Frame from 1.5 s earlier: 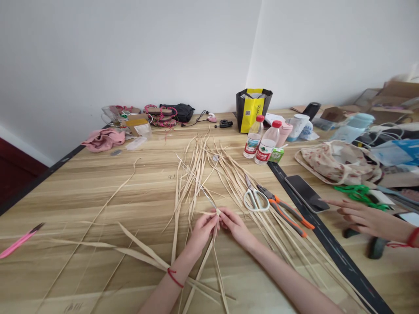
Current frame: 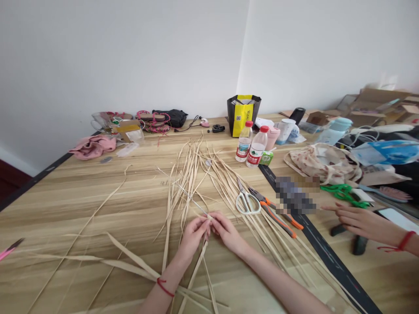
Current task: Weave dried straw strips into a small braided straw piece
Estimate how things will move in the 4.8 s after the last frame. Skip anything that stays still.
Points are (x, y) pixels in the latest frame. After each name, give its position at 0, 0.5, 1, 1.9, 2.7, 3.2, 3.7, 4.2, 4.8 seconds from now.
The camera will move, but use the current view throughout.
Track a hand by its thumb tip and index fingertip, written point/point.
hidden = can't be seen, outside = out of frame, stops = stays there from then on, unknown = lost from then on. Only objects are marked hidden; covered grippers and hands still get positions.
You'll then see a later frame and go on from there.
left hand: (212, 221)/(211, 225) (212, 221)/(208, 223) (212, 222)/(210, 222) (209, 219)/(205, 219) (209, 220)/(205, 220) (210, 220)/(204, 220) (211, 220)/(209, 227) stops

